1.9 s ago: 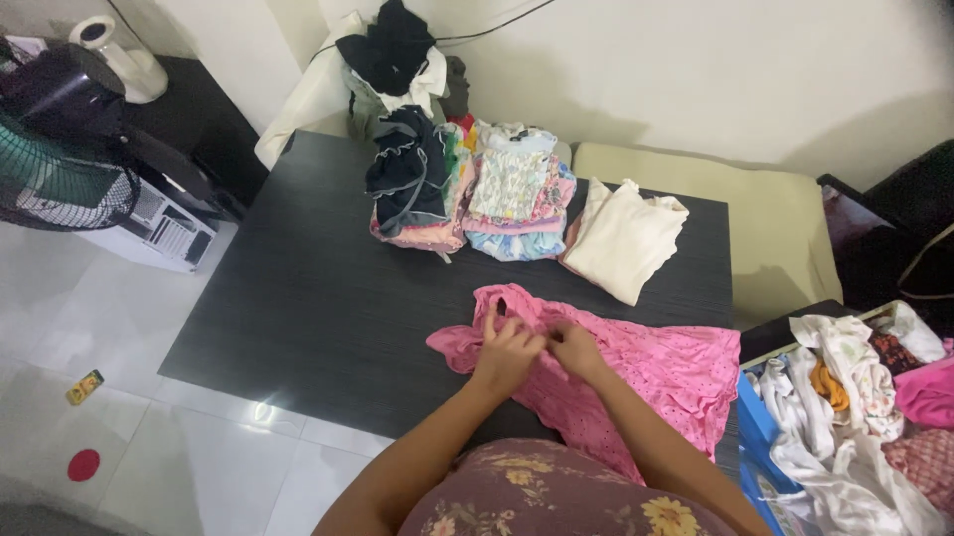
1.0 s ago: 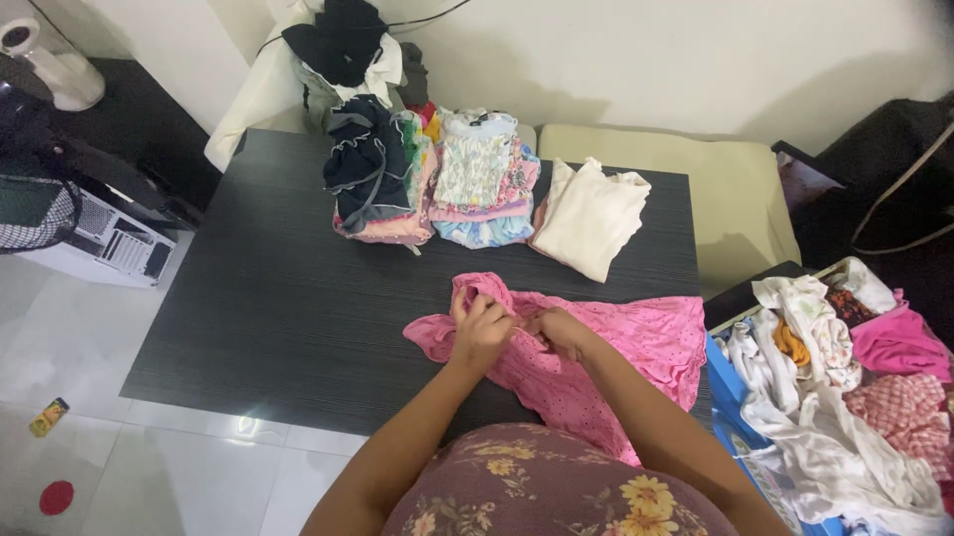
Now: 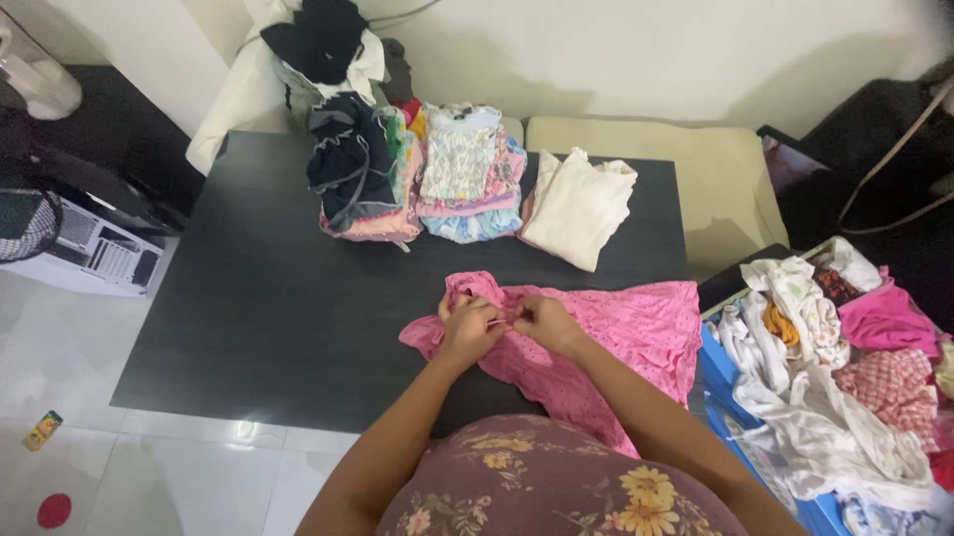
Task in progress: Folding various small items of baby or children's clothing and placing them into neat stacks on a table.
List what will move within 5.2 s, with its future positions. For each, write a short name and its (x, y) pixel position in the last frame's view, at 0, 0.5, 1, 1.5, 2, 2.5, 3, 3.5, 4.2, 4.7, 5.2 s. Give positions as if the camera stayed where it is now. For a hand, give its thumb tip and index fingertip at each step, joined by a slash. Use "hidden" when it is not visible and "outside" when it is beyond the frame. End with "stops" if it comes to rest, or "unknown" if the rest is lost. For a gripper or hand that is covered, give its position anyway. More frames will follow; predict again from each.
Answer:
pink eyelet dress: (589, 345) (590, 345) (593, 342) (593, 341) (598, 338) (597, 337) (566, 344) (601, 303) (694, 241) (566, 328) (563, 327)
left hand: (502, 327)/(499, 321) (507, 328)/(504, 319) (469, 326)/(477, 319) (477, 324)/(480, 321) (482, 319)/(481, 312) (480, 317)/(478, 304) (451, 293)/(451, 262) (439, 252)/(433, 242) (398, 203)/(396, 209) (417, 335)/(418, 322) (458, 317)/(450, 284)
right hand: (516, 325)/(519, 318) (517, 325)/(526, 320) (515, 324)/(526, 326) (498, 297)/(502, 296) (497, 305)/(497, 303) (494, 302)/(498, 304) (663, 285)/(682, 277) (766, 278)/(763, 293) (924, 298)/outside (669, 359)/(681, 352) (651, 289)/(651, 292)

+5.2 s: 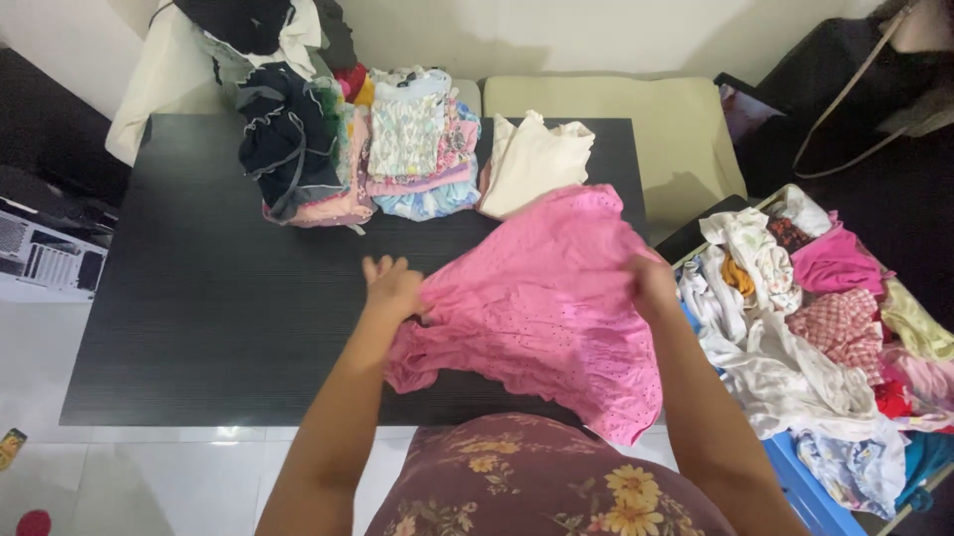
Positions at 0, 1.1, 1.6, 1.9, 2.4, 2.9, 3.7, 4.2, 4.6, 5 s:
pink eyelet dress: (537, 305) (535, 318) (535, 316) (535, 316) (541, 327) (529, 322) (457, 315) (467, 314) (568, 150) (553, 160)
left hand: (429, 304)/(418, 271) (405, 357)/(412, 339) (428, 327)/(413, 298) (432, 290)/(439, 270) (416, 305)/(421, 293) (496, 336)/(487, 288) (406, 274)/(393, 250) (442, 306)/(428, 276) (433, 295)/(431, 275) (453, 309)/(454, 297)
right hand: (622, 260)/(622, 262) (650, 390)/(640, 383) (630, 308)/(640, 298) (598, 245)/(632, 222) (645, 303)/(634, 288) (586, 319)/(639, 308) (444, 317)/(434, 306) (498, 303)/(505, 305) (598, 148)/(614, 117) (528, 254)/(520, 206)

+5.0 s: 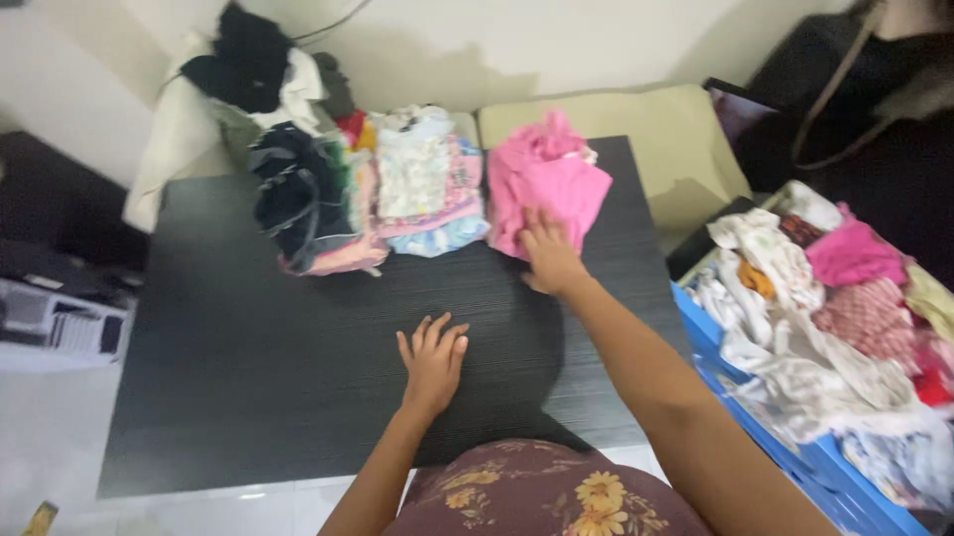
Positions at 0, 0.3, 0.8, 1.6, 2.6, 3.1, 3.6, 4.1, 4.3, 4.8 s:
pink eyelet dress: (547, 186) (566, 192) stops
small white garment: (820, 384) (820, 384) (850, 370) (753, 262) (681, 266) (436, 303) (225, 312) (207, 342) stops
light blue patterned strap top: (885, 460) (885, 460) (885, 460) (885, 460) outside (559, 287) (490, 334) (520, 314) (512, 314) (498, 352)
left hand: (462, 341)/(463, 328) (516, 324)/(513, 302) (619, 318)/(621, 288) (637, 270)/(625, 227) (592, 296)/(584, 261) (413, 325)/(391, 294) (258, 315)/(182, 289) (485, 327)/(482, 309) (457, 285)/(454, 286) (481, 336)/(479, 298)
right hand: (532, 279)/(520, 233) (559, 288)/(569, 250) (837, 360)/(855, 346) (823, 295)/(811, 287) outside (676, 257)/(645, 234) (551, 300)/(529, 312) (605, 251)/(597, 262) (641, 267)/(632, 280) (519, 294)/(540, 279)

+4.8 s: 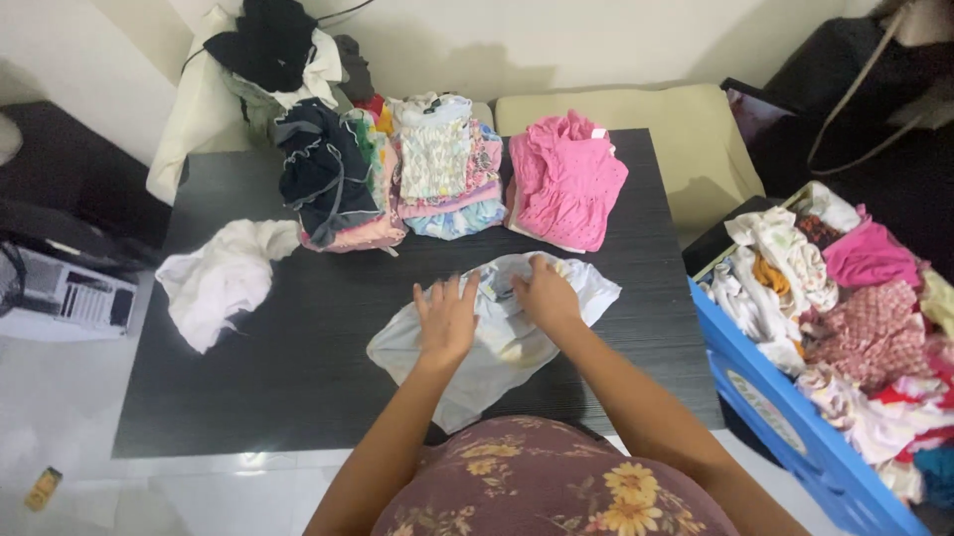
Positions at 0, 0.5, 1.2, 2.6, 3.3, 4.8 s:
light blue patterned strap top: (492, 335) (491, 353) (535, 311) (549, 305) (543, 263) (504, 276)
left hand: (475, 315)/(475, 278) (470, 361)/(470, 351) (492, 308)/(512, 293) (443, 244)/(445, 225) (455, 272)/(433, 286) (472, 263)/(479, 236)
right hand: (513, 276)/(535, 262) (539, 287)/(535, 292) (581, 298)/(577, 283) (693, 218)/(680, 219) (555, 195)/(542, 132) (546, 319)/(551, 296)

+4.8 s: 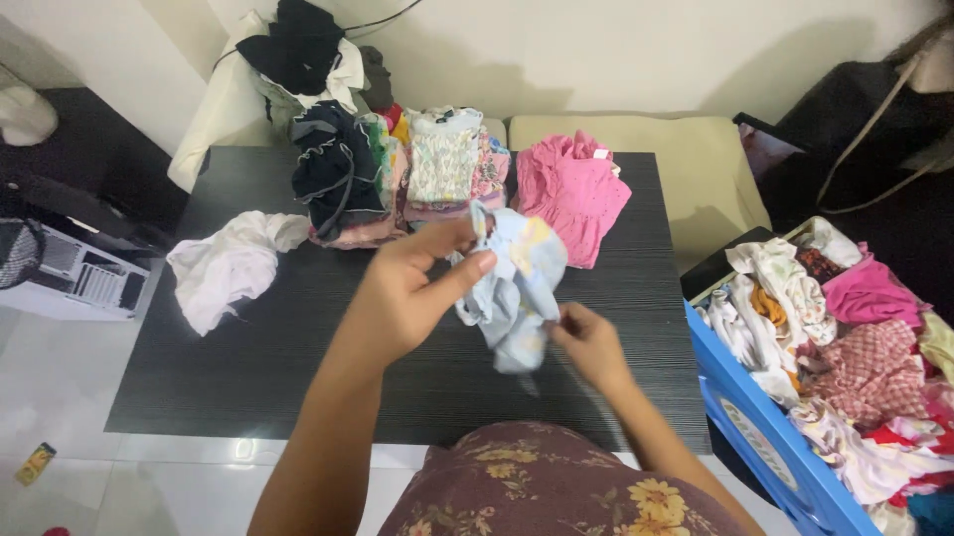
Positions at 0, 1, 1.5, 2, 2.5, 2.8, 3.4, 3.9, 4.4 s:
light blue patterned strap top: (514, 283) (550, 309) (631, 234) (584, 286) (584, 250) (542, 316) (540, 302) (533, 335) (532, 343)
left hand: (487, 266)/(495, 240) (416, 232)/(418, 228) (431, 203)/(438, 186) (432, 199)/(436, 180) (410, 266)/(410, 248) (432, 359)/(432, 356) (454, 335)/(440, 307) (429, 381)/(425, 374) (452, 307)/(456, 287)
right hand: (551, 330)/(557, 307) (727, 287)/(653, 264) (828, 237)/(753, 206) (771, 224)/(754, 219) (766, 333)/(766, 319) (648, 393)/(635, 382) (623, 343)/(630, 319) (622, 384)/(625, 384) (592, 262)/(601, 278)

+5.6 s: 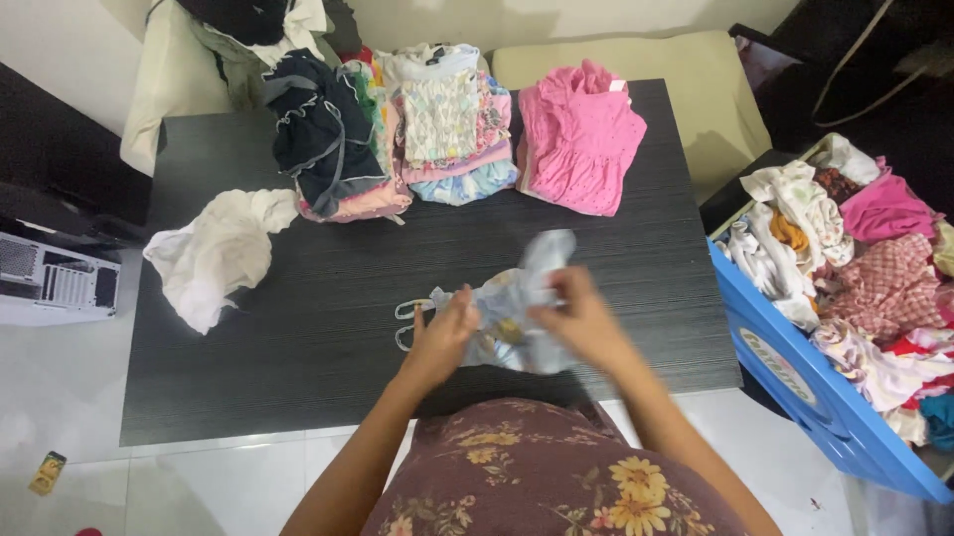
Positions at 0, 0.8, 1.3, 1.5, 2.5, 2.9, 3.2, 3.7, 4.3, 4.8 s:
light blue patterned strap top: (514, 313) (586, 159) (591, 134) (582, 133) stops
pastel striped top: (872, 365) (872, 365) (872, 365) (872, 365) (714, 211) (546, 282) (557, 281) (584, 287) (581, 284) (552, 293)
left hand: (476, 321)/(465, 289) (460, 291)/(458, 280) (514, 302)/(518, 296) (542, 293)/(543, 288) (664, 255)/(653, 223) (477, 305)/(463, 293) (488, 315)/(481, 310) (510, 322)/(510, 320) (515, 312)/(510, 302) (537, 270)/(523, 230)
right hand: (533, 310)/(552, 281) (594, 196)/(612, 150) (571, 222)/(568, 172) (650, 243)/(657, 207) outside (609, 279)/(617, 265) (513, 319)/(517, 314) (519, 325)/(526, 325) (536, 300)/(538, 306) (606, 251)/(591, 238)

